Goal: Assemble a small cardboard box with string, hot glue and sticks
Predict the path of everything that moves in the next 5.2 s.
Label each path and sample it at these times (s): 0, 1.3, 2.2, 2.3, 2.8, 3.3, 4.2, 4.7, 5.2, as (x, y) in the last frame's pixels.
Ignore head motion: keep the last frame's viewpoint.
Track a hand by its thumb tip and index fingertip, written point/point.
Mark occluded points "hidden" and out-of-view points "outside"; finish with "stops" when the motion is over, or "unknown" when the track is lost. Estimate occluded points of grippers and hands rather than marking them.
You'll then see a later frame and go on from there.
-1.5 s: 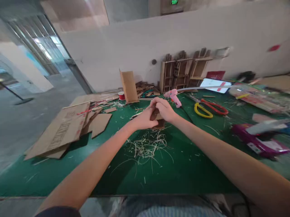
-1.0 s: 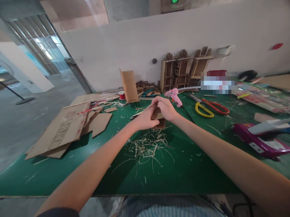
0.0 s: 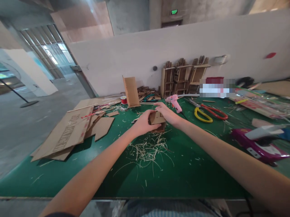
small cardboard box: (158, 121) (159, 121) (159, 122) (158, 122) (160, 124) (161, 126) (154, 116) (159, 120) (165, 113)
left hand: (161, 126)/(157, 112) (158, 121)/(156, 116) (157, 120)/(159, 118) (156, 120)/(159, 118) (157, 123)/(160, 122) (158, 126)/(161, 127) (148, 111)/(146, 112) (150, 109)/(150, 114) (164, 128)/(165, 129)
right hand: (158, 107)/(153, 105) (162, 121)/(161, 115) (162, 121)/(159, 118) (162, 121)/(159, 118) (163, 123)/(162, 121) (163, 126)/(163, 126) (162, 125)/(163, 111) (159, 131)/(161, 110) (167, 114)/(165, 105)

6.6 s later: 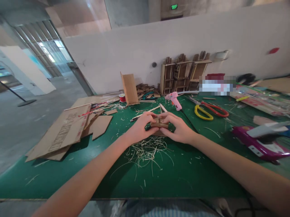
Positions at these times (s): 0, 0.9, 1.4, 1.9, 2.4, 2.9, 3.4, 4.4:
thin metal piercing tool: hidden (162, 116) (164, 112) (168, 95) (156, 109) (155, 114) (156, 115) hidden
left hand: (158, 130)/(155, 126) (161, 128)/(160, 121) (158, 131)/(156, 122) (161, 132)/(154, 110) (160, 132)/(155, 117) (161, 130)/(155, 119) stops
right hand: (162, 130)/(164, 128) (163, 113)/(161, 118) (172, 94)/(169, 99) (168, 79)/(162, 95) (154, 91)/(153, 103) (153, 93)/(153, 103) (154, 94)/(157, 103) (150, 98)/(155, 105)

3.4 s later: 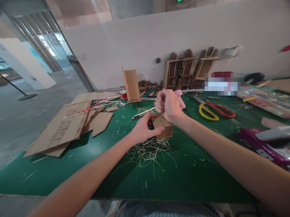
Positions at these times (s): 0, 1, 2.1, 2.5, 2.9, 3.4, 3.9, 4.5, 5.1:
small cardboard box: (163, 127) (163, 129) (163, 130) (164, 129) (165, 123) (146, 106) (150, 103) (156, 105) (161, 106)
thin metal piercing tool: (161, 114) hidden hidden hidden (168, 107) (162, 108) hidden hidden hidden
left hand: (164, 129)/(159, 118) (165, 131)/(160, 118) (165, 131)/(161, 120) (166, 130)/(161, 119) (168, 131)/(158, 108) (150, 115)/(141, 94) (152, 116)/(143, 91) (152, 115)/(151, 96) (156, 118)/(161, 98)
right hand: (159, 90)/(163, 100) (155, 94)/(161, 102) (152, 97)/(162, 105) (154, 102)/(162, 108) (170, 92)/(171, 100) (168, 110)/(164, 108) (160, 119)/(156, 112) (167, 89)/(154, 87) (174, 94)/(162, 92)

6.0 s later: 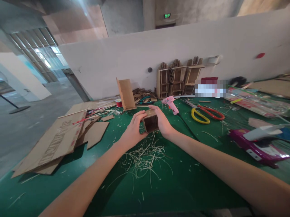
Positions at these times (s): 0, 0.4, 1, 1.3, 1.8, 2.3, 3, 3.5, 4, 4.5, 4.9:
small cardboard box: (151, 121) (151, 121) (151, 125) (154, 125) (156, 122) (161, 120) (159, 122) stops
left hand: (148, 132)/(148, 115) (147, 126)/(148, 118) (144, 118)/(143, 117) (145, 118)/(149, 114) (148, 115)/(153, 110) (159, 123)/(163, 109) (158, 119)/(159, 114) (156, 119)/(157, 116) (158, 120)/(158, 117) (158, 122)/(157, 119) (159, 123)/(157, 118)
right hand: (156, 107)/(148, 106) (155, 112)/(149, 107) (151, 113)/(148, 114) (153, 113)/(149, 113) (158, 110)/(154, 111) (162, 110)/(158, 109) (161, 110)/(158, 110) (163, 113)/(156, 109) (162, 114)/(156, 111) (161, 115)/(154, 112) (159, 115)/(152, 112)

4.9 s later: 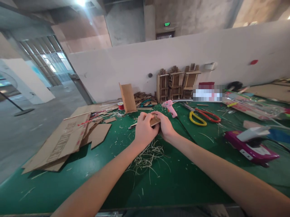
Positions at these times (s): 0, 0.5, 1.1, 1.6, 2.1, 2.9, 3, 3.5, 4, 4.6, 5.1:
small cardboard box: (155, 123) (154, 126) (156, 128) (157, 129) (157, 129) (157, 130) (155, 129) (155, 127) (156, 131) (154, 128) (155, 127)
left hand: (157, 123)/(155, 119) (150, 114)/(152, 117) (153, 116)/(152, 119) (153, 118)/(152, 120) unknown
right hand: (157, 117)/(152, 114) (154, 112)/(151, 115) (155, 115)/(155, 115) (155, 117)/(155, 116) (157, 117)/(156, 117) (156, 118)/(156, 118) (154, 114)/(154, 114) (154, 117)/(155, 117) stops

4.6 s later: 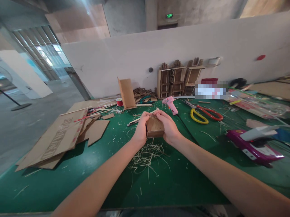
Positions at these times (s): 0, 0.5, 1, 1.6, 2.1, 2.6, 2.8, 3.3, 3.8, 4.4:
small cardboard box: (155, 127) (156, 126) (146, 118) (152, 119) (151, 121) (149, 124) (149, 125) (153, 128) (156, 125) (156, 127)
left hand: (150, 117)/(151, 118) (152, 118)/(152, 117) (138, 109)/(143, 109) (143, 108)/(148, 109) (144, 116)/(149, 112) (143, 117)/(148, 115) (144, 117)/(148, 114) (161, 129)/(153, 120) stops
right hand: (156, 114)/(156, 116) (158, 113)/(155, 115) (146, 124)/(151, 107) (150, 124)/(148, 108) (146, 129)/(146, 111) (147, 130)/(146, 112) (148, 120)/(145, 113) (151, 117)/(153, 117) (155, 110)/(157, 112) (159, 95)/(161, 97)

